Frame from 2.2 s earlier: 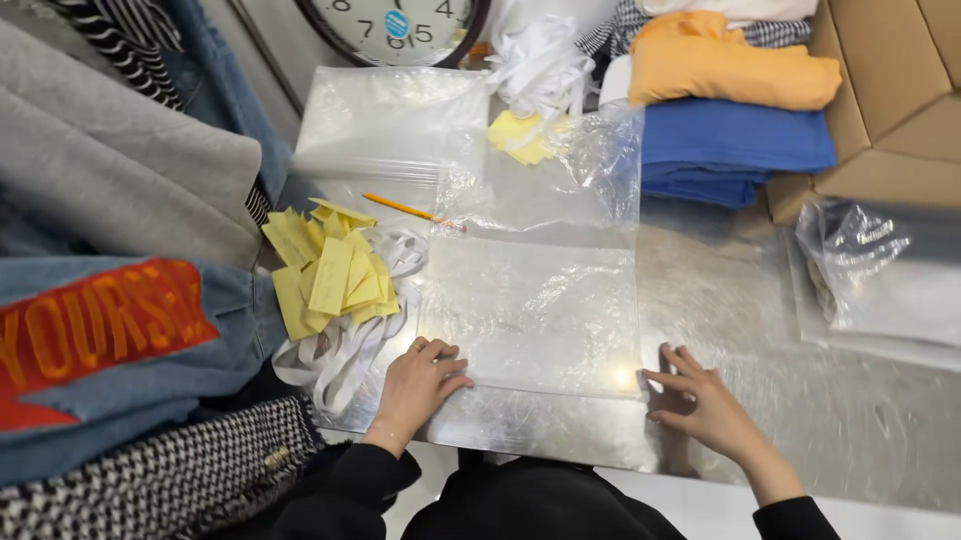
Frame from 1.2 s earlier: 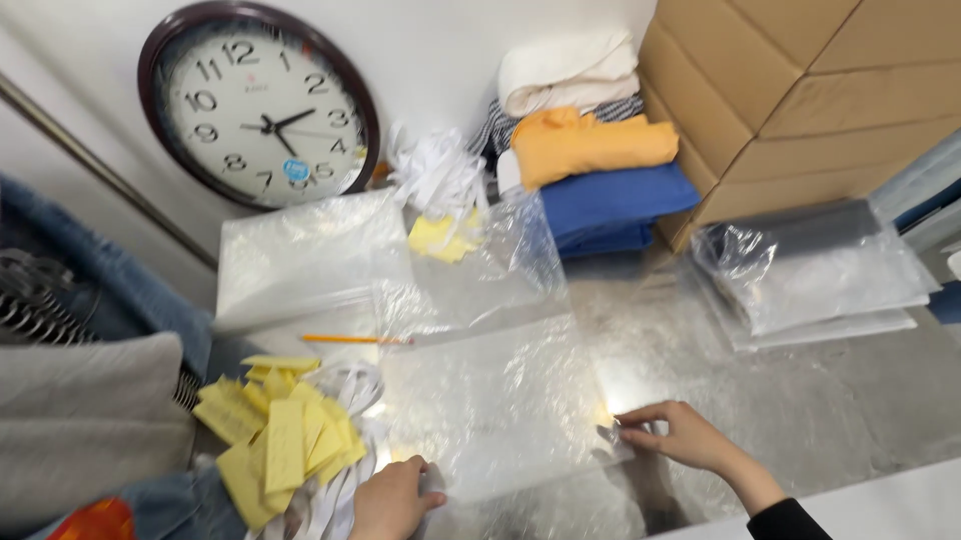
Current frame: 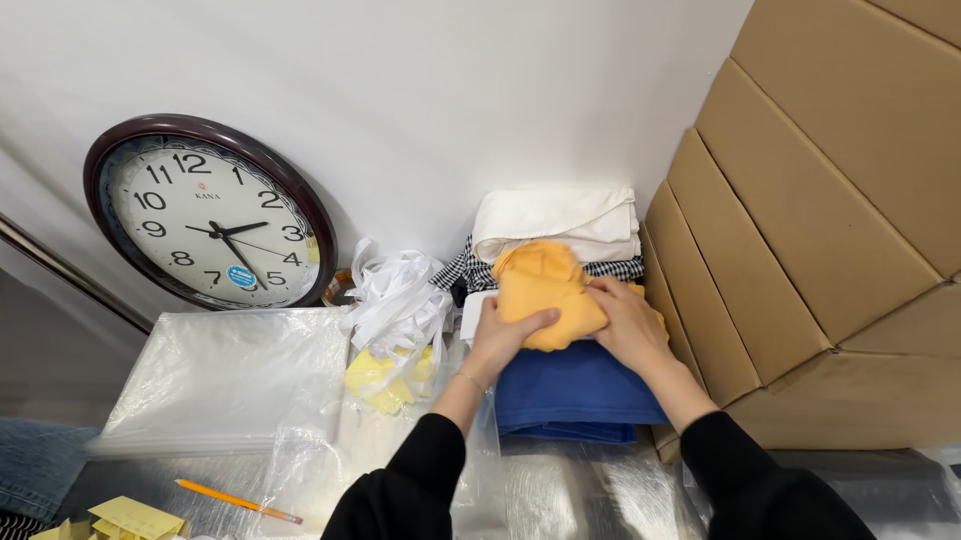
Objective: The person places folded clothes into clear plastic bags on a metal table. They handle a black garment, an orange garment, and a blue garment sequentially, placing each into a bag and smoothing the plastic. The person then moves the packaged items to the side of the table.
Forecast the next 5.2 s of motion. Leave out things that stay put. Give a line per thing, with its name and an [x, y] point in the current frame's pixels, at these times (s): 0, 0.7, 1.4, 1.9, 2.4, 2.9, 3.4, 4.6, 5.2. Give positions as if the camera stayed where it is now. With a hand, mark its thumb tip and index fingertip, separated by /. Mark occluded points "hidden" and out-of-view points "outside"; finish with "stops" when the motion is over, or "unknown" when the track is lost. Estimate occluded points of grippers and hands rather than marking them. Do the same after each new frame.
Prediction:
clear plastic zip bag: [393, 457] [393, 457] [412, 510] [406, 538] outside outside outside outside outside
folded orange garment: [556, 297] outside outside outside outside outside outside outside [293, 495]
left hand: [563, 315]/[517, 305] outside/[548, 436] outside outside outside outside outside outside outside
right hand: [581, 329]/[579, 296] outside/[624, 518] outside outside outside outside outside/[346, 510] [370, 526]/[361, 514] [347, 519]/[398, 451]

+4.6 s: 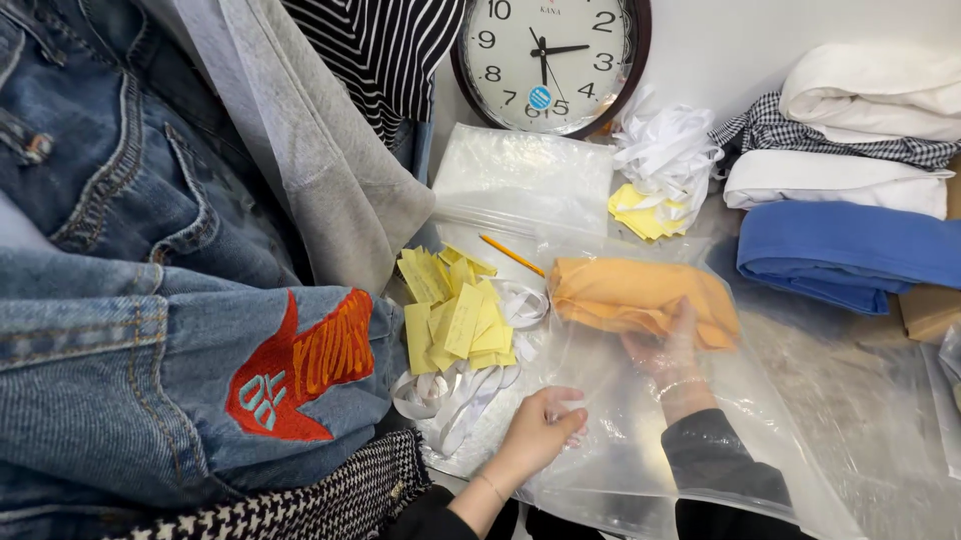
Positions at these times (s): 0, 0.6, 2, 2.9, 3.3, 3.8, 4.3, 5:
clear plastic zip bag: [653, 382] [656, 354] [658, 399] [654, 399] [651, 406] [671, 423] [686, 428] [691, 418]
folded orange garment: [641, 300] [630, 249] [655, 286] [655, 286] [655, 286] [675, 343] [700, 418] [705, 394]
left hand: [584, 413]/[583, 397] [605, 452]/[603, 421] outside [520, 516]/[526, 527] [547, 412]/[589, 395] [575, 439]/[570, 451] [567, 430]/[563, 470] [660, 405]/[649, 357]
right hand: [677, 290]/[648, 290] [642, 288]/[682, 255] outside outside/[865, 531] [759, 446]/[743, 405] [784, 467]/[824, 491] [791, 460]/[796, 482] [692, 420]/[712, 374]

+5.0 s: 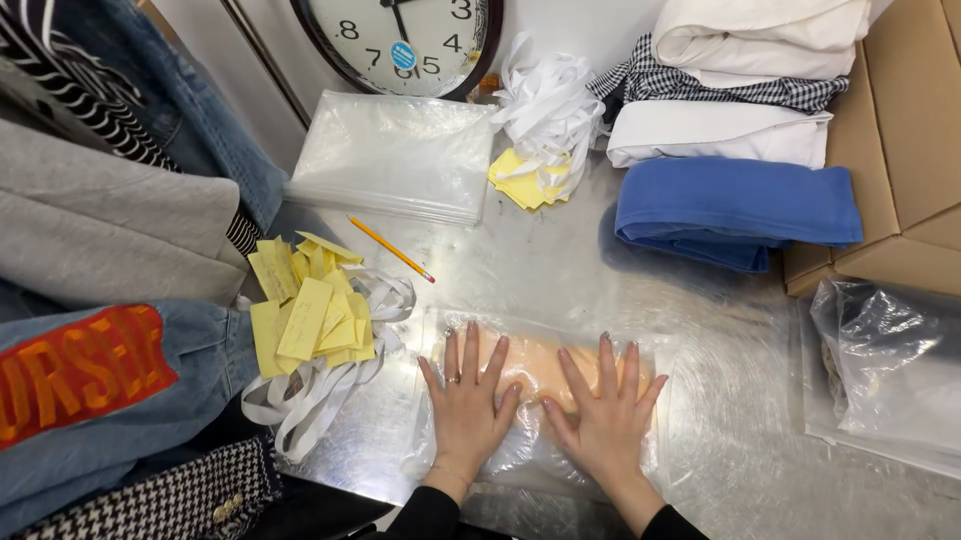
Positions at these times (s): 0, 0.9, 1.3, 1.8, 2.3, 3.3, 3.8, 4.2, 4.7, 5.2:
clear plastic zip bag: [544, 397] [545, 412] [546, 410] [576, 323] [581, 358] [549, 395] [547, 394] [546, 406] [538, 410] [533, 408]
folded orange garment: [547, 375] [545, 388] [551, 387] [572, 312] [559, 377] [551, 373] [551, 376] [551, 384] [547, 381] [539, 382]
left hand: [518, 385]/[505, 338] [465, 378]/[444, 337] [460, 313]/[461, 316] [437, 297]/[450, 290] [428, 287]/[431, 276] [501, 362]/[499, 345] [547, 339]/[539, 312] [534, 415]/[528, 363] [525, 408]/[502, 351] [469, 384]/[445, 349]
right hand: [543, 400]/[562, 352] [619, 413]/[655, 373] [664, 346]/[655, 354] [743, 347]/[738, 340] [775, 359]/[778, 348] [639, 393]/[685, 362] [595, 338]/[605, 321] [588, 414]/[604, 380] [586, 415]/[612, 380] [636, 393]/[617, 405]

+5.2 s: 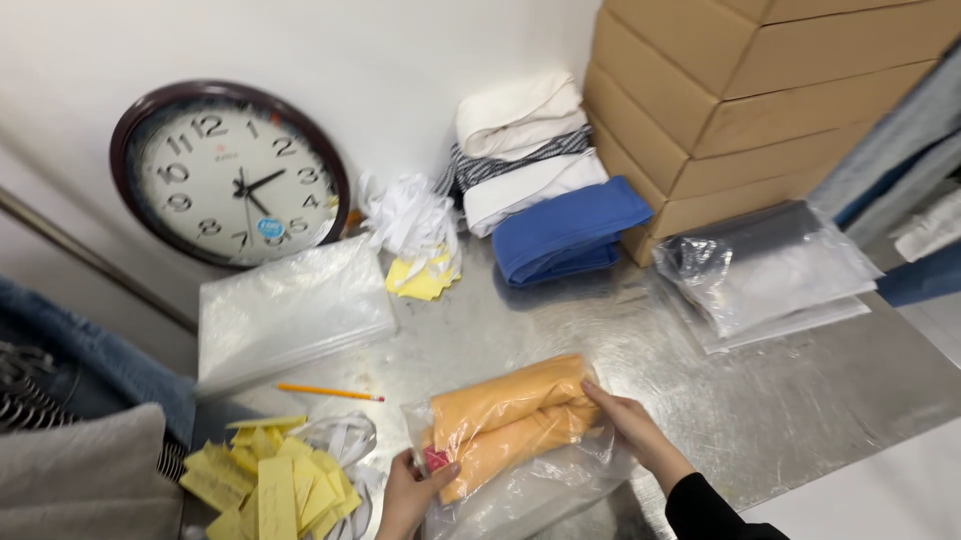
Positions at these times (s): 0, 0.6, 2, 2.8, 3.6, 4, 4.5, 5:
clear plastic zip bag: [518, 447] [656, 387] [737, 249] [747, 252] stops
folded orange garment: [510, 422] [661, 381] [739, 230] [747, 240] stops
clear plastic zip bag: [294, 310] [294, 310] [294, 310] [294, 310] [312, 313] [313, 315] [510, 382] [544, 409]
left hand: [457, 466]/[420, 451] [628, 399]/[607, 373] [760, 259]/[748, 211] [519, 368]/[479, 354] [332, 397]/[318, 386] [284, 397]/[298, 383] [393, 422]/[384, 412] [468, 396]/[436, 391]
right hand: [582, 386]/[577, 407] [772, 380]/[754, 377] [773, 202]/[781, 183] [635, 286]/[638, 240] [391, 312]/[401, 319] [358, 279]/[364, 284] [632, 382]/[644, 382] [612, 358]/[624, 355]

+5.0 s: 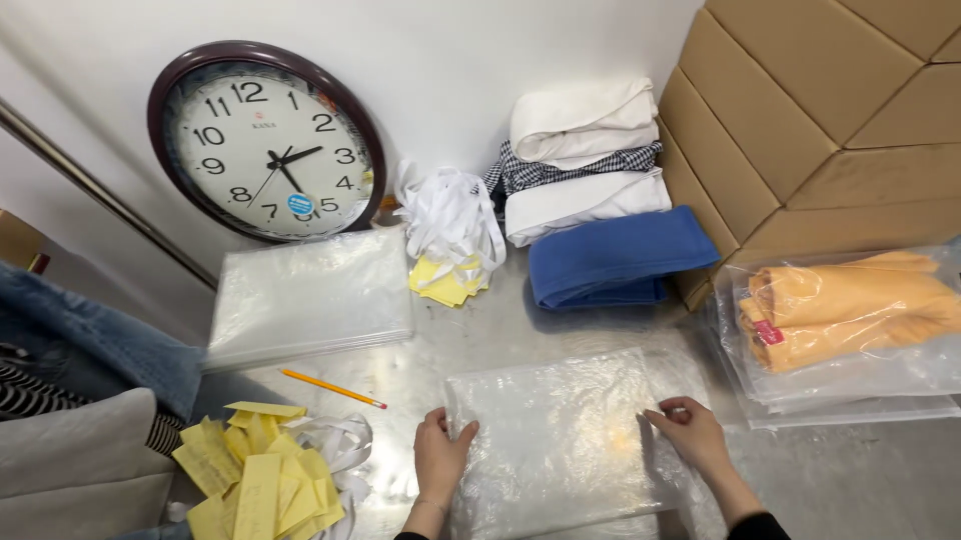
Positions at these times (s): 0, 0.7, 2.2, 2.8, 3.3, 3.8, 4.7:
clear plastic zip bag: [556, 442] [534, 388] [515, 419] [527, 398] [541, 412] stops
folded blue garment: [620, 260] [620, 260] [620, 260] [620, 260] [620, 260] [620, 260] [656, 259]
left hand: [475, 423]/[442, 409] [440, 404]/[433, 405] outside outside outside [534, 304]/[509, 317] [552, 257]/[575, 262]
right hand: [645, 412]/[658, 410] [678, 368]/[689, 360] outside outside [754, 493]/[727, 458] [647, 281]/[636, 304] [688, 240]/[666, 234]

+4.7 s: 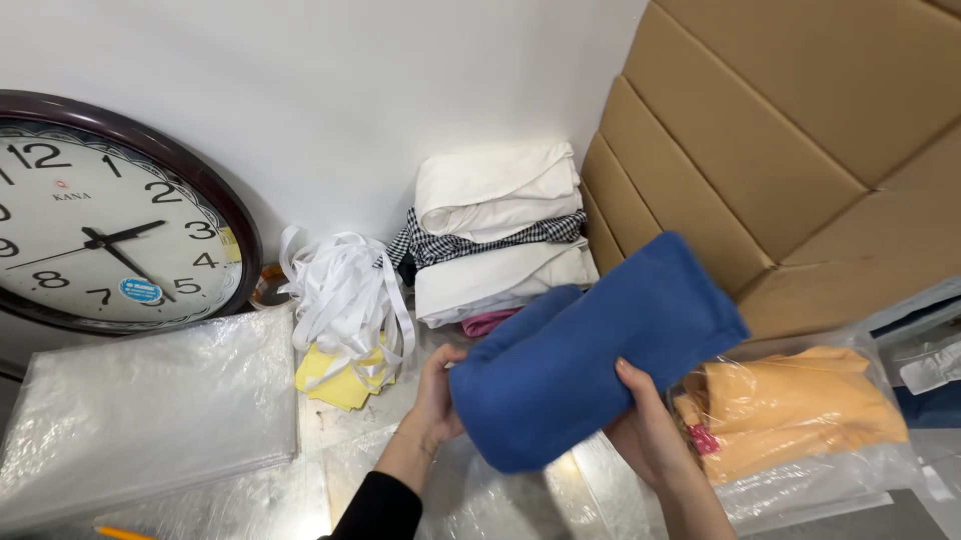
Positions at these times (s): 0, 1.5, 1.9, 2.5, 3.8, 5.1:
clear plastic zip bag: [480, 488] [459, 479] [464, 469] outside [519, 473] [498, 462]
folded blue garment: [586, 357] hidden outside outside [505, 479] [447, 436]
left hand: [466, 355]/[495, 359] outside outside outside outside outside

